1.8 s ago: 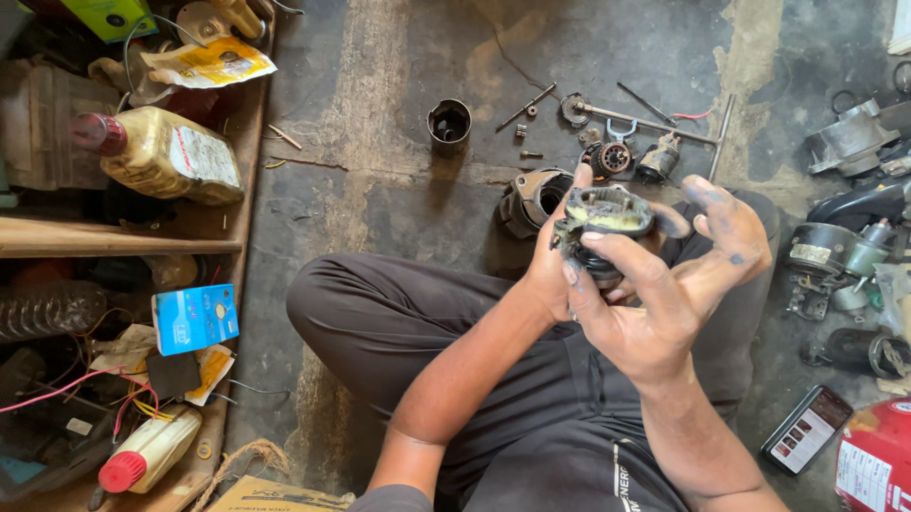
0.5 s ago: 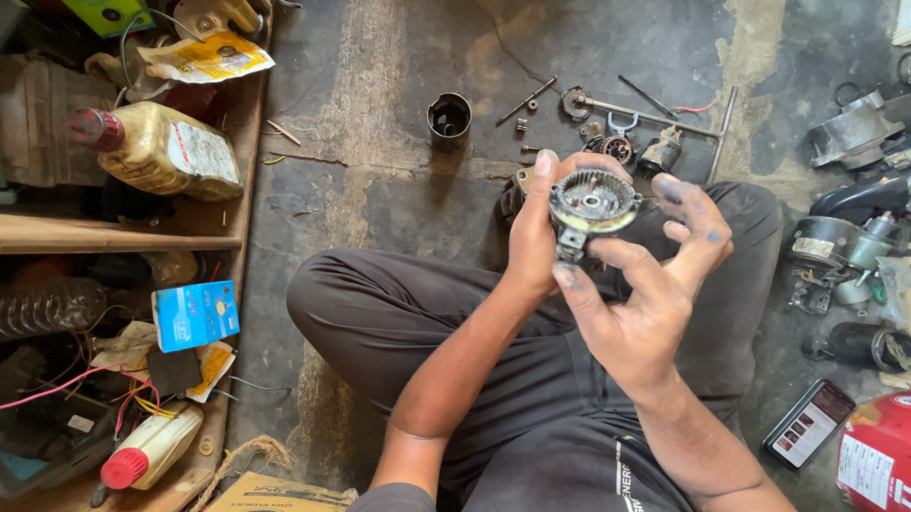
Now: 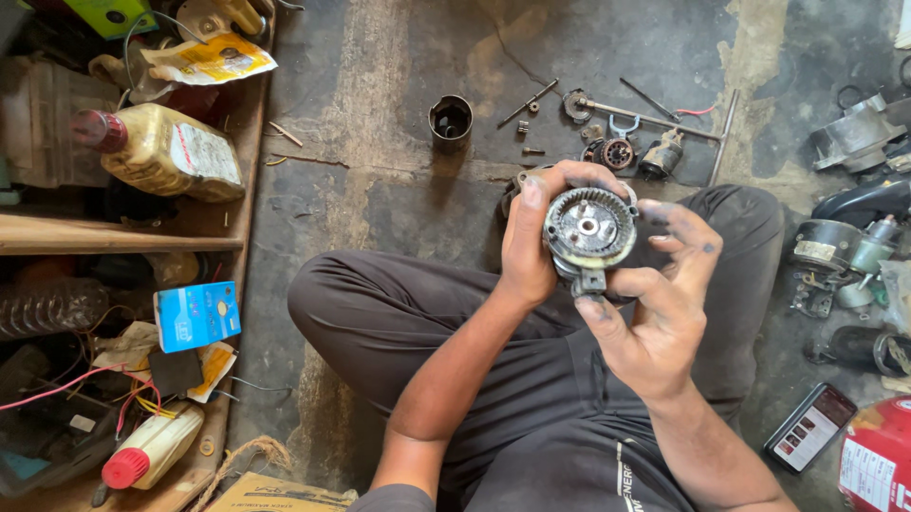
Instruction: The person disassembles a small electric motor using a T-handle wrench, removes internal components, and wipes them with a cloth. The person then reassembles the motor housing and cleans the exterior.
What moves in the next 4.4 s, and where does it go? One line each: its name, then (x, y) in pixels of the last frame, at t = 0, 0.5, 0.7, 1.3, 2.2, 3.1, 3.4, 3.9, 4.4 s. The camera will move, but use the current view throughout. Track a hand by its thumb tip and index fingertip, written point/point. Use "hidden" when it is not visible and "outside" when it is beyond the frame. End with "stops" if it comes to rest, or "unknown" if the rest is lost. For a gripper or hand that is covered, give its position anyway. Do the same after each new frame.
ring gear and drive shaft assembly: (589, 232) (602, 254) (604, 250) (606, 255) (452, 159) (488, 184) (480, 165) stops
aluminium motor housing: (515, 196) (515, 196) (515, 196) (515, 196) (515, 196) (515, 196) (515, 196) (641, 136) (607, 161)
left hand: (527, 181)/(607, 196) (550, 203)/(619, 214) (554, 198)/(619, 208) (561, 205)/(624, 216) (476, 133)/(452, 160) (475, 150)/(458, 150) (481, 143)/(467, 137) (553, 225)/(555, 148) (568, 207)/(567, 147)
right hand: (576, 303)/(605, 293) (589, 325)/(615, 287) (593, 327)/(611, 296) (589, 317)/(611, 300) (673, 202)/(674, 192) (593, 153)/(643, 106) (603, 161)/(639, 107) (592, 157)/(634, 115) (590, 159)/(637, 117)

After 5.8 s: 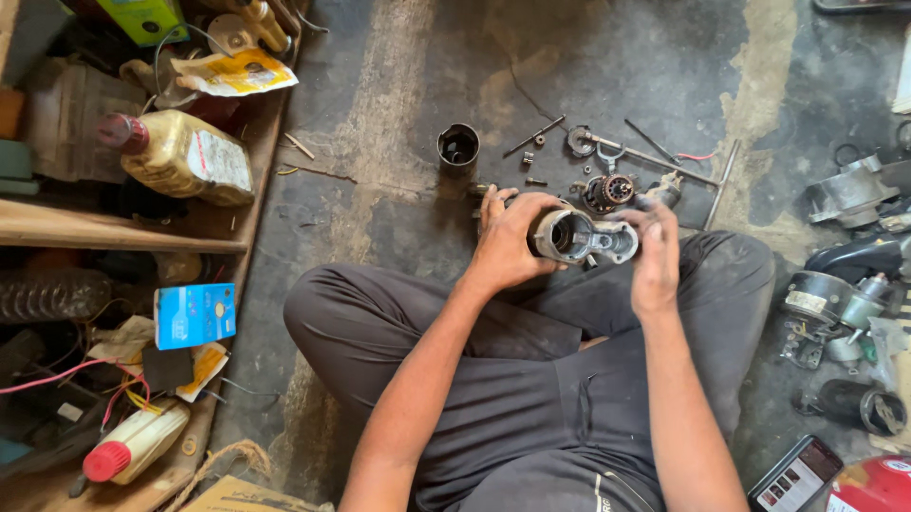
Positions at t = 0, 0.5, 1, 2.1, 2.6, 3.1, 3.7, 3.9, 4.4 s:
left hand: (561, 268)/(557, 205) (461, 159)/(459, 134) (469, 159)/(449, 152) (479, 138)/(461, 151) (470, 104)/(469, 133) (549, 151)/(508, 143) (450, 178)/(436, 117) (474, 173)/(460, 120) (473, 151)/(441, 111)
right hand: (655, 230)/(645, 204) (640, 234)/(624, 222) (615, 235)/(605, 223) (594, 244)/(592, 228) stops

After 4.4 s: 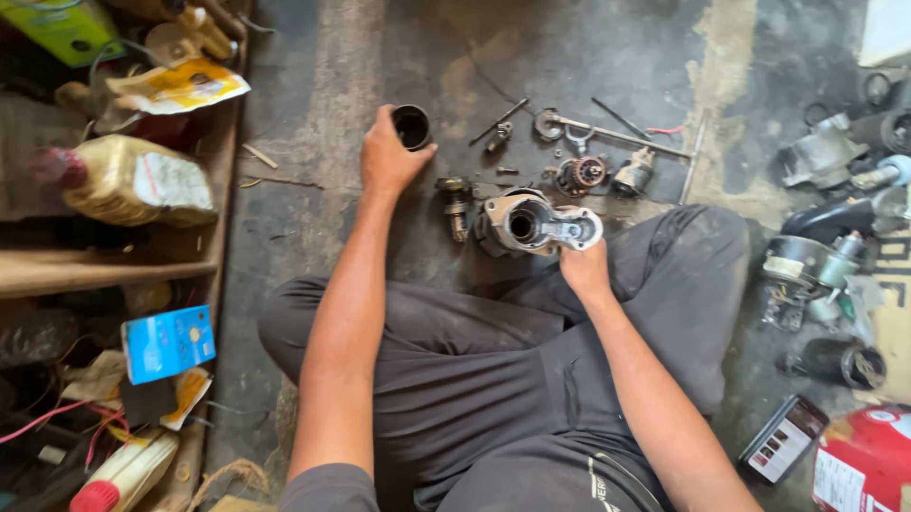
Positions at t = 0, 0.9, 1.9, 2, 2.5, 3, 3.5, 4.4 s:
cylindrical metal solenoid: (633, 172) (624, 166) (648, 144) (657, 143) (630, 163) (615, 164) stops
left hand: (435, 146)/(396, 107) (435, 165)/(394, 121) (415, 177)/(383, 146) (419, 181)/(389, 147) (447, 201)/(434, 158) (517, 267)/(514, 183) (517, 266)/(507, 170) (515, 278)/(513, 181)
right hand: (566, 233)/(560, 215) (608, 160)/(672, 140) (622, 144)/(693, 112) (637, 138)/(704, 114) (614, 167)/(682, 135) (621, 159)/(658, 135) (620, 227)/(607, 209) (583, 256)/(578, 220)

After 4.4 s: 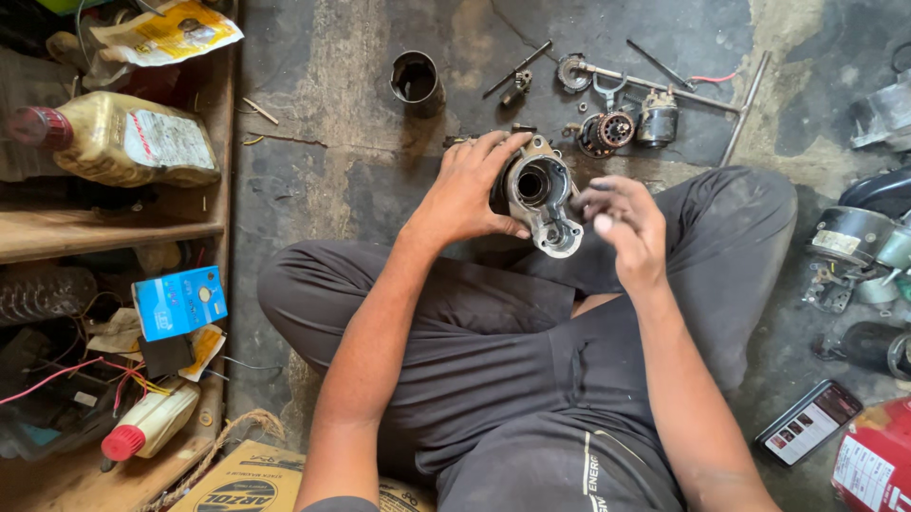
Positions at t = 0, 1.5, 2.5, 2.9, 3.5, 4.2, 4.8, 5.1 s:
left hand: (524, 242)/(525, 133) (523, 239)/(523, 138) (522, 239)/(521, 137) (521, 239)/(520, 137) (481, 144)/(473, 133) (473, 132)/(461, 98) (462, 143)/(444, 113) (467, 135)/(451, 101)
right hand: (600, 221)/(597, 179) (545, 272)/(568, 218) (563, 264)/(558, 241) (564, 266)/(567, 241) (690, 224)/(701, 205) outside outside outside

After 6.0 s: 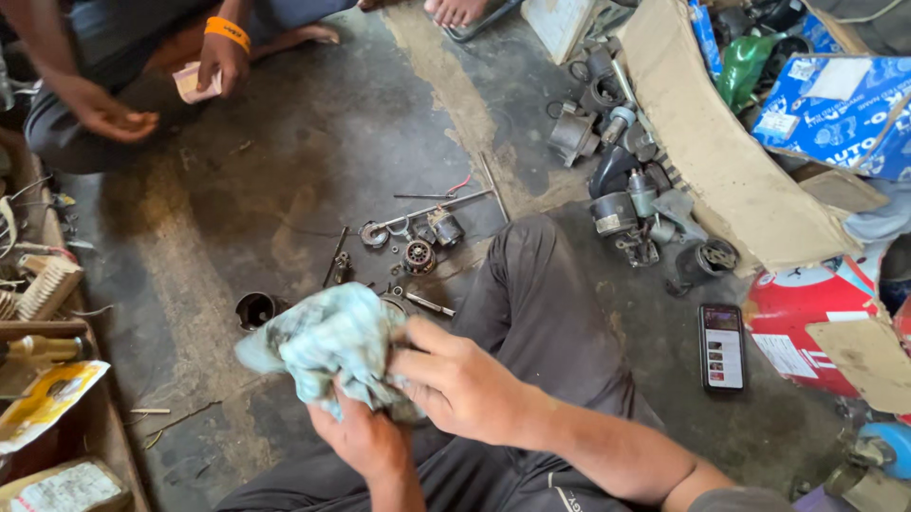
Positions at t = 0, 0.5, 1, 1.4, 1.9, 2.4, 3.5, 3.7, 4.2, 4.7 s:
light blue checked cloth: (335, 346) (181, 466) (255, 419) (287, 416) (416, 330) (352, 358) (370, 394) (374, 347) (439, 305) (433, 308)
green plastic bottle: (743, 68) (544, 145) (413, 195) (277, 185) (277, 185) hidden hidden hidden hidden hidden
left hand: (359, 376)/(339, 353) (207, 464)/(204, 445) (227, 432)/(216, 418) (229, 434)/(236, 413) (394, 328)/(392, 312) (329, 346)/(343, 341) (347, 378)/(350, 339) (334, 345)/(358, 314) (418, 332)/(412, 348) (501, 388)/(423, 306)
right hand: (406, 378)/(390, 362) (591, 84)/(598, 68) (427, 170)/(435, 151) (359, 252)/(352, 237) (439, 346)/(420, 333) (393, 390)/(397, 382) (461, 421)/(420, 431) (423, 421)/(411, 360) (450, 292)/(448, 277) (424, 323)/(431, 279)

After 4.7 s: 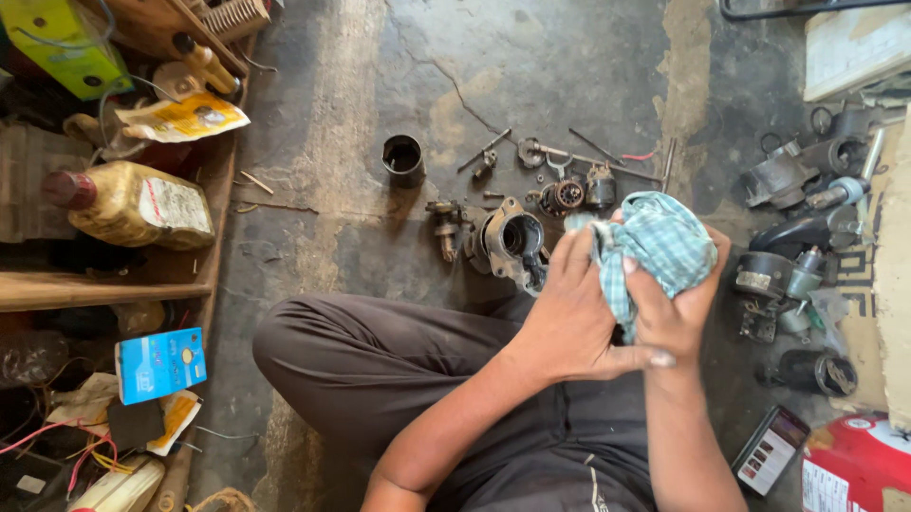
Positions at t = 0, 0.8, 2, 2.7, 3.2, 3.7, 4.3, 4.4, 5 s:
light blue checked cloth: (652, 253) (696, 259) (656, 315) (623, 307) (586, 299) (632, 250) (632, 241) (637, 239) (561, 324)
left hand: (669, 362)/(643, 245) (674, 380)/(645, 271) (638, 410)/(630, 300) (530, 234)/(615, 242) (525, 249)/(591, 207) (528, 276)/(605, 224) (608, 393)/(600, 233) (626, 404)/(613, 238) (565, 265)/(558, 189)
right hand: (631, 260)/(667, 227) (677, 254)/(717, 211) (654, 383)/(681, 290) (636, 309)/(666, 294) (568, 329)/(586, 285) (616, 265)/(654, 231) (625, 265)/(649, 238) (636, 255)/(661, 232) (573, 346)/(606, 291)

